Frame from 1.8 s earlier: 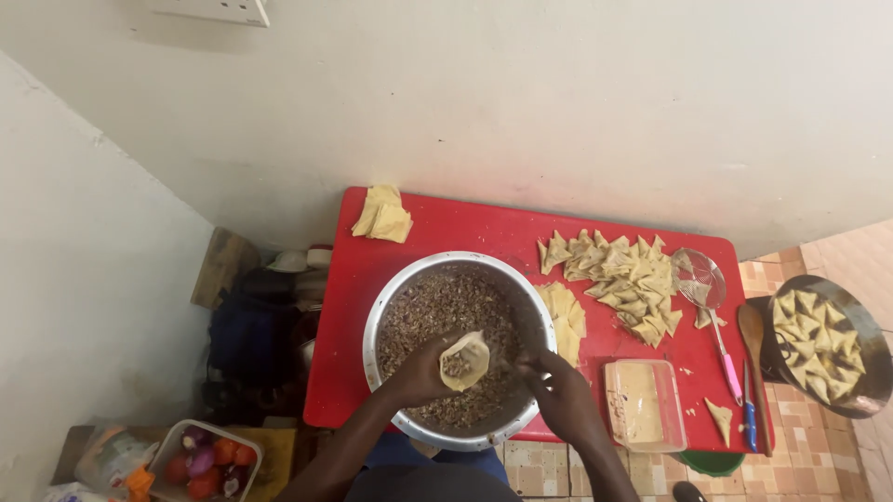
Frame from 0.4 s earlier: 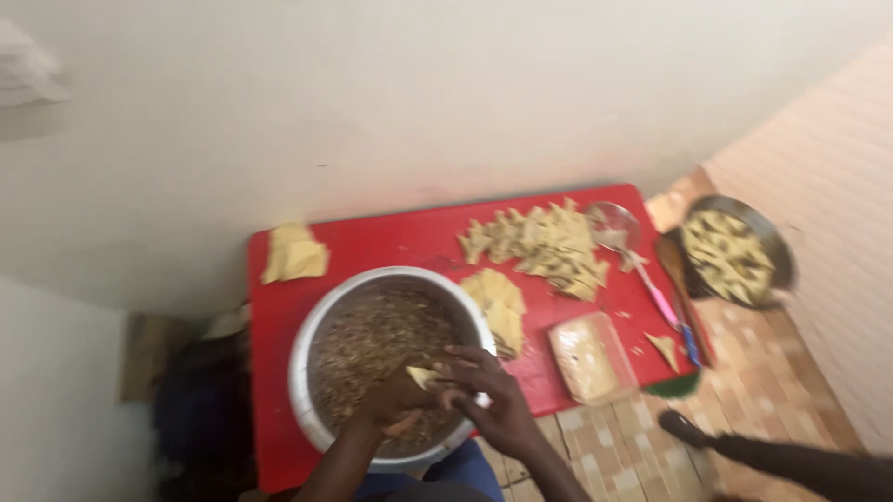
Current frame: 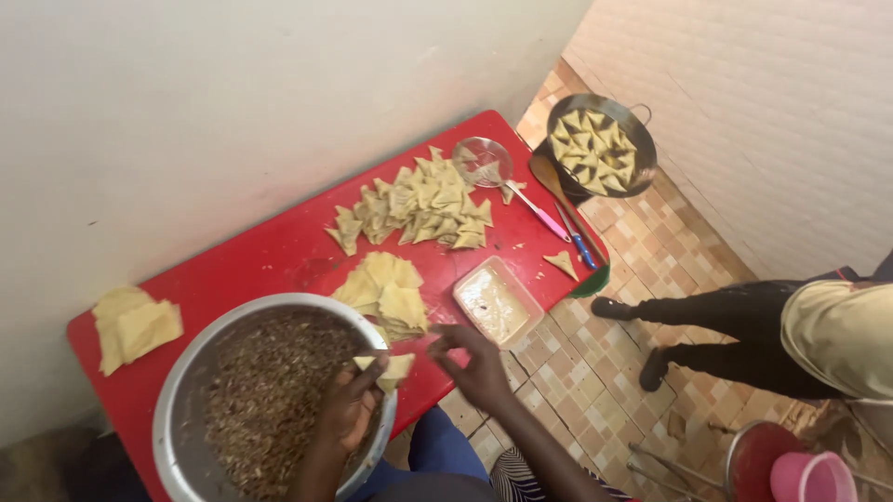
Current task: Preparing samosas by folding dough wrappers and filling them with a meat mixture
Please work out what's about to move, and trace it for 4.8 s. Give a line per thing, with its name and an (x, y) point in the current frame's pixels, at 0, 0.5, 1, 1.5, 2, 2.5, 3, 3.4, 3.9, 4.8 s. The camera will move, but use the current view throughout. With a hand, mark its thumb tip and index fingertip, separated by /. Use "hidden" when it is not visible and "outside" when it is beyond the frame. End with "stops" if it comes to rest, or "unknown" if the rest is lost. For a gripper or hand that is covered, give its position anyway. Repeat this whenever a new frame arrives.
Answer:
samosa dough wrapper: (388, 368) (376, 328) (390, 370) (323, 395) (429, 333) (361, 221) hidden hidden hidden hidden
samosa dough wrapper: hidden hidden hidden hidden hidden hidden (400, 300) (356, 344) (308, 368) (309, 375)
left hand: (385, 359)/(386, 352) (372, 339)/(364, 317) (401, 380)/(397, 344) (312, 383)/(304, 348) (431, 340)/(428, 320) (382, 224)/(365, 214) (370, 356)/(370, 345) (342, 354)/(349, 315) (314, 378)/(308, 353) (321, 363)/(284, 329)
right hand: (432, 354)/(430, 337) (507, 333)/(505, 330) (461, 356)/(464, 341) (322, 443)/(336, 390) (437, 357)/(447, 320) (440, 319)/(435, 305) (408, 273)/(406, 262) (378, 315)/(381, 298) (314, 373)/(310, 351) (316, 361)/(306, 354)

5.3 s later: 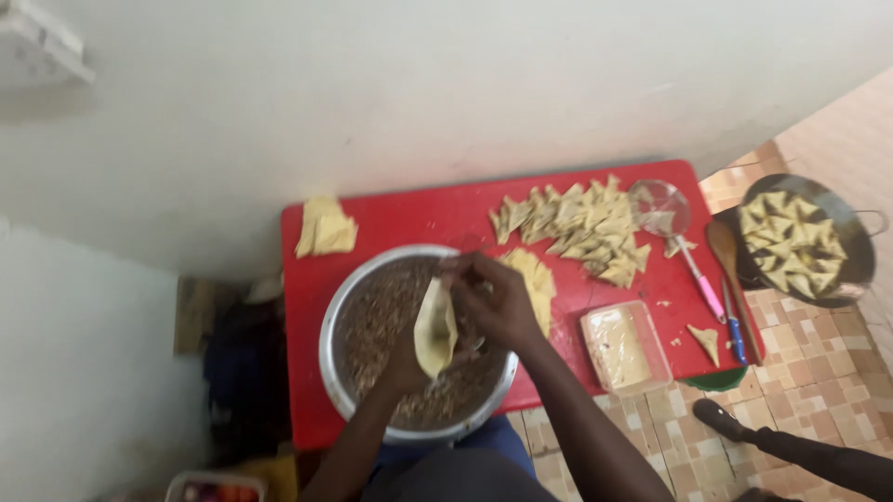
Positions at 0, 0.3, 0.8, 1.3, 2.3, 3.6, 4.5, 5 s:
samosa dough wrapper: (435, 329) (387, 340) (366, 344) (399, 342) (374, 344) (440, 342) (472, 355) (481, 338)
small metal spoon: (476, 346) (435, 378) (436, 360) (436, 336) (442, 359) (393, 358) stops
left hand: (472, 362)/(465, 333) (413, 368)/(400, 329) (383, 371)/(373, 328) (414, 373)/(393, 312) (387, 374)/(372, 319) (467, 371)/(462, 337) (488, 368)/(494, 352) unknown
right hand: (447, 280)/(447, 270) (455, 351)/(460, 357) (438, 395)/(441, 393) (455, 358)/(446, 346) (464, 364)/(450, 359) (473, 380)/(457, 325) (506, 377)/(505, 351) unknown

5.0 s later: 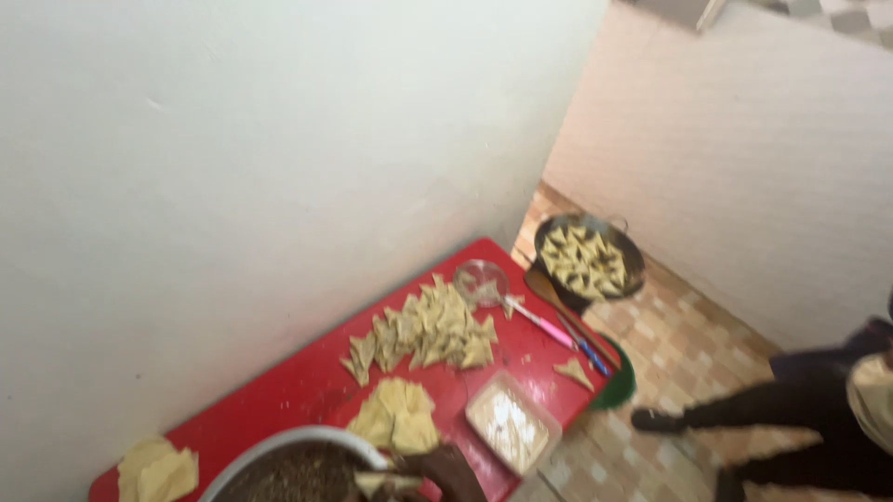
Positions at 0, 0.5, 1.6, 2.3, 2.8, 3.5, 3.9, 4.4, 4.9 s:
samosa dough wrapper: (362, 501) (377, 478) (389, 499) (357, 494) (366, 481) (443, 361) (432, 305) hidden hidden

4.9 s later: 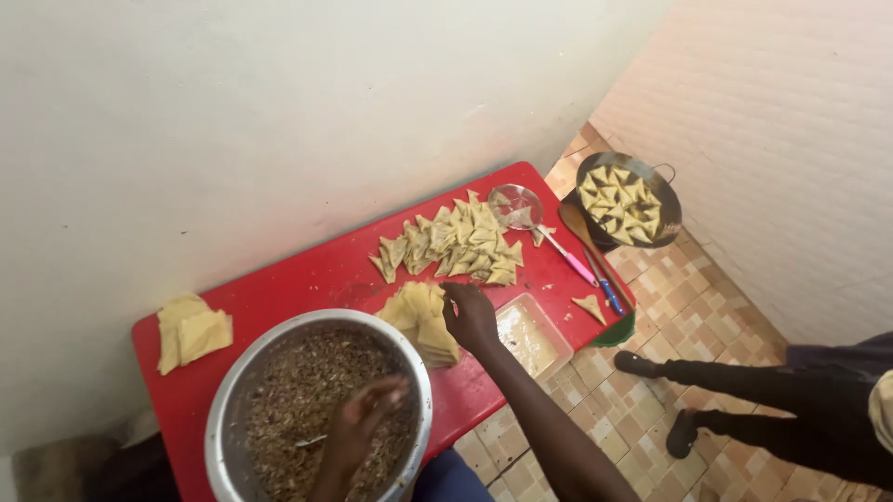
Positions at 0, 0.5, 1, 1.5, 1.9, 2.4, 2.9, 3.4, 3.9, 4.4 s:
samosa dough wrapper: (435, 323) (397, 383) (368, 370) (369, 402) (350, 414) (277, 424) (237, 450) (249, 441) (299, 425) (307, 420)
small metal spoon: (311, 441) (311, 441) (311, 441) (311, 441) (311, 441) hidden hidden hidden (332, 404) (337, 390)
left hand: (397, 397)/(401, 383) (405, 393)/(397, 360) (364, 389)/(351, 369) (383, 407)/(366, 354) (387, 442)/(362, 378) (309, 448)/(276, 390) (262, 471)/(228, 417) (284, 463)/(257, 412) (323, 445)/(289, 385) (332, 441)/(301, 385)
right hand: (448, 300)/(440, 285) (416, 371)/(417, 350) (380, 359)/(378, 340) (376, 364)/(357, 353) (343, 370)/(331, 360) (325, 415)/(333, 424) (372, 385)/(382, 380) (357, 439)/(367, 449) (356, 404)/(366, 409) (363, 398)/(360, 407)

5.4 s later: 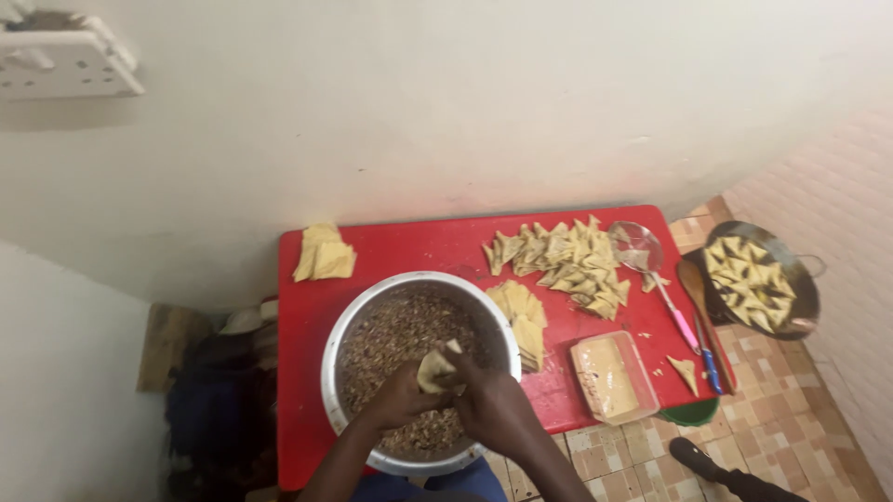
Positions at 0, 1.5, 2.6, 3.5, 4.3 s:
samosa dough wrapper: (437, 368) (494, 347) (537, 339) (578, 229) hidden
left hand: (456, 397)/(458, 381) (500, 354)/(497, 335) (524, 325)/(520, 313) (583, 241)/(583, 233) (433, 392)/(432, 383)
right hand: (464, 399)/(442, 345) (614, 392)/(611, 364) (541, 363)/(559, 362) (641, 408)/(654, 393) (540, 343)/(534, 331)

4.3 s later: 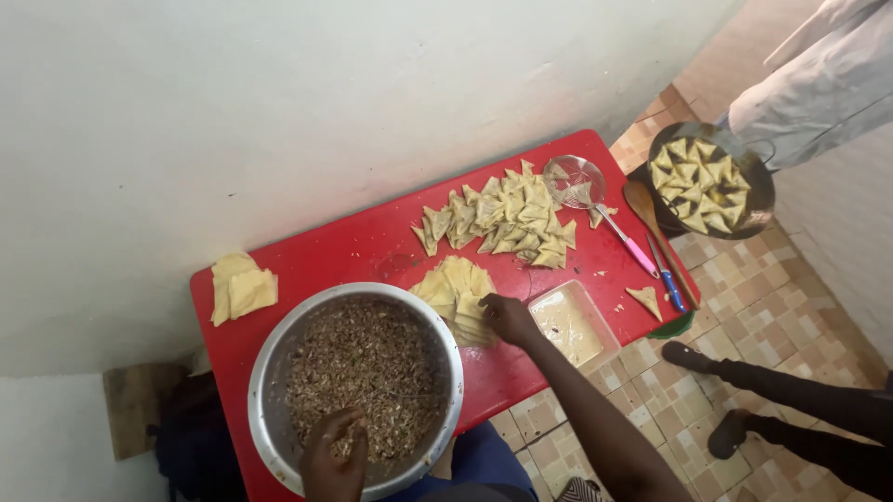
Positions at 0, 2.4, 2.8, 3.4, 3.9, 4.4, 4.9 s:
samosa dough wrapper: (472, 317) hidden (287, 434) (245, 472) (270, 426) (350, 390) (349, 409)
small metal spoon: hidden (391, 423) (391, 423) (396, 424) (399, 425) (353, 396) hidden
right hand: (489, 317)/(480, 306) (433, 354)/(452, 294) (499, 292)/(618, 258) (404, 384)/(415, 384) (411, 422)/(409, 422) (394, 388)/(382, 382) (347, 391)/(341, 359)

